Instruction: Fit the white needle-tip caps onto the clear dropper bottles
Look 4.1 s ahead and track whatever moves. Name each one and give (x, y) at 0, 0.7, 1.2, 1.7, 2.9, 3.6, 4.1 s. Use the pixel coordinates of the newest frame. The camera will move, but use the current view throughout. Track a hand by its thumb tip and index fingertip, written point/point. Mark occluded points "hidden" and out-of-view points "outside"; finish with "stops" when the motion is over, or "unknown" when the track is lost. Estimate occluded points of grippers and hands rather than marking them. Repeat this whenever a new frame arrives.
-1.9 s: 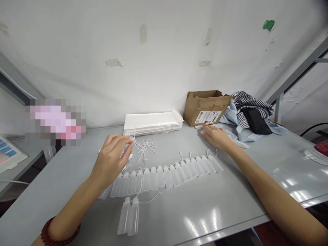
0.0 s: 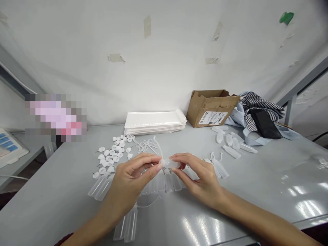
clear dropper bottle: (172, 164) (171, 169) (168, 174) (169, 174) (145, 222) (140, 224) (140, 225)
white cap tether with ring: (160, 152) (165, 154) (177, 158) (179, 156) (156, 201) (156, 200) hidden
left hand: (161, 165)/(163, 161) (162, 170)/(164, 166) (161, 172)/(168, 165) (167, 184)/(172, 161) (137, 228)/(150, 200) (134, 228)/(146, 202) (140, 224)/(148, 203)
right hand: (176, 169)/(171, 161) (172, 175)/(169, 167) (165, 181)/(167, 173) (168, 179)/(173, 157) (162, 202)/(155, 209) (156, 202)/(152, 203) (155, 203)/(152, 203)

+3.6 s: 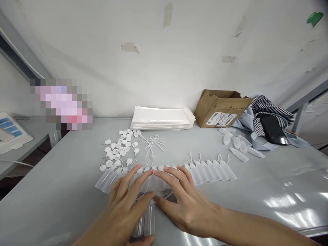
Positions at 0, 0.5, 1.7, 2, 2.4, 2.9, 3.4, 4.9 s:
clear dropper bottle: (239, 154) (239, 154) (239, 154) (242, 154) (240, 146) (198, 157) (186, 176) (185, 178)
white cap tether with ring: hidden hidden (154, 136) (141, 126) (144, 134) (160, 155) (169, 185) (185, 196)
left hand: (141, 223)/(154, 199) (148, 220)/(156, 199) (150, 138)/(155, 134) (140, 131)/(142, 123) (142, 136)/(142, 134) (163, 151)/(159, 148) (176, 165)/(174, 165) (183, 170)/(182, 176)
right hand: (165, 199)/(160, 200) (163, 200)/(160, 200) (231, 139)/(235, 141) (235, 149)/(239, 146) (237, 154)/(240, 155) (194, 158)/(193, 153) (184, 180)/(179, 170) (186, 186)/(181, 176)

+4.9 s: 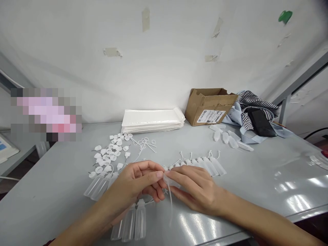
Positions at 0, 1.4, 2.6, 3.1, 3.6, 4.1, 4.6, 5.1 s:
clear dropper bottle: (170, 178) (171, 180) (160, 214) (154, 218) (152, 220) stops
white cap tether with ring: (170, 196) (183, 189) (164, 196) hidden hidden hidden hidden (163, 197)
left hand: (168, 170)/(168, 176) (167, 182)/(168, 177) (159, 227)/(153, 205) (149, 228)/(153, 208) (148, 232)/(149, 210) (149, 234)/(147, 211) (148, 171)/(141, 177) (133, 155)/(143, 150)
right hand: (172, 186)/(167, 176) (170, 184)/(166, 177) (169, 194)/(166, 199) (165, 194)/(168, 201) (162, 196)/(166, 203) (161, 197)/(161, 201) (165, 193)/(164, 197) (209, 131)/(207, 131)

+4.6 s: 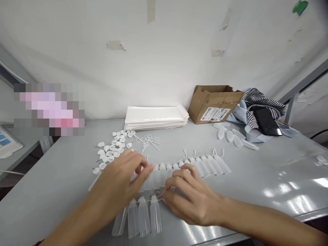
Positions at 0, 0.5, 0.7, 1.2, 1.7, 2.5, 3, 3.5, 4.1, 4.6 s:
clear dropper bottle: (221, 134) (221, 134) (221, 134) (219, 133) (217, 132) (174, 165) (176, 170) (173, 180) stops
white cap tether with ring: hidden hidden hidden (132, 138) (138, 145) (167, 150) (163, 155) (171, 163) (182, 159) (182, 160)
left hand: (152, 168)/(145, 175) (136, 152)/(146, 147) (134, 155)/(147, 147) (127, 143)/(134, 139) (136, 146)/(136, 151) (158, 167)/(161, 170) (162, 171)/(164, 171) (168, 182)/(169, 180) (167, 184)/(172, 170) (171, 189)/(175, 169)
right hand: (170, 191)/(169, 195) (214, 129)/(211, 129) (222, 129)/(220, 129) (215, 133)/(214, 130) (219, 133)/(212, 131) (179, 169)/(176, 162) (179, 178)/(174, 168) (175, 190)/(173, 178) (173, 191)/(175, 179) (170, 195)/(176, 179)

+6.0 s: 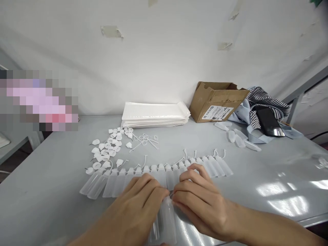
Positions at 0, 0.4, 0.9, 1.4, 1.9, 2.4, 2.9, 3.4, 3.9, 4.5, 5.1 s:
clear dropper bottle: (168, 221) (167, 222) (164, 219) (162, 219) (162, 222) stops
left hand: (164, 229)/(169, 206) (168, 231)/(161, 211) (151, 200)/(156, 206) (154, 199)/(158, 201) (166, 227)/(162, 200) (138, 151)/(138, 156) (131, 144)/(132, 147) (133, 149)/(140, 147) (132, 149)/(142, 148) (130, 147)/(132, 151) (130, 142)/(127, 148)
right hand: (178, 197)/(173, 202) (180, 206)/(174, 207) (174, 200)/(177, 209) (173, 201)/(175, 208) (171, 210)/(173, 209) (168, 225)/(181, 227) (163, 244)/(179, 226) (203, 139)/(208, 144) (229, 131)/(227, 132) (230, 135)/(225, 135) (227, 136)/(226, 135)

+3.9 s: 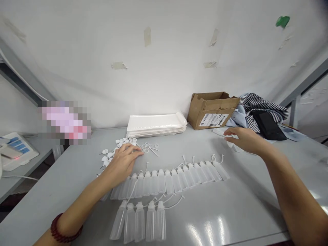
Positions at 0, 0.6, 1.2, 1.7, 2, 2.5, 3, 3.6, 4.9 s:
clear dropper bottle: hidden (231, 140) (232, 141) (224, 138) (188, 155) (177, 170) (175, 171) (173, 178) (174, 219)
white cap tether with ring: hidden (138, 149) (136, 149) (137, 144) (148, 151) (160, 170) (162, 171) (181, 184) hidden
left hand: (135, 156)/(144, 155) (133, 154)/(135, 158) (133, 150)/(131, 155) (136, 145)/(135, 155) (144, 155)/(142, 164) (154, 170)/(155, 175) (159, 170)/(157, 177) (160, 180)/(165, 168) (178, 233)/(173, 204)
right hand: (225, 137)/(224, 137) (227, 140)/(223, 140) (225, 142)/(225, 140) (216, 137)/(214, 135) (186, 155)/(182, 149) (175, 174)/(171, 157) (175, 176)/(168, 163) (174, 182)/(165, 170) (181, 203)/(177, 210)

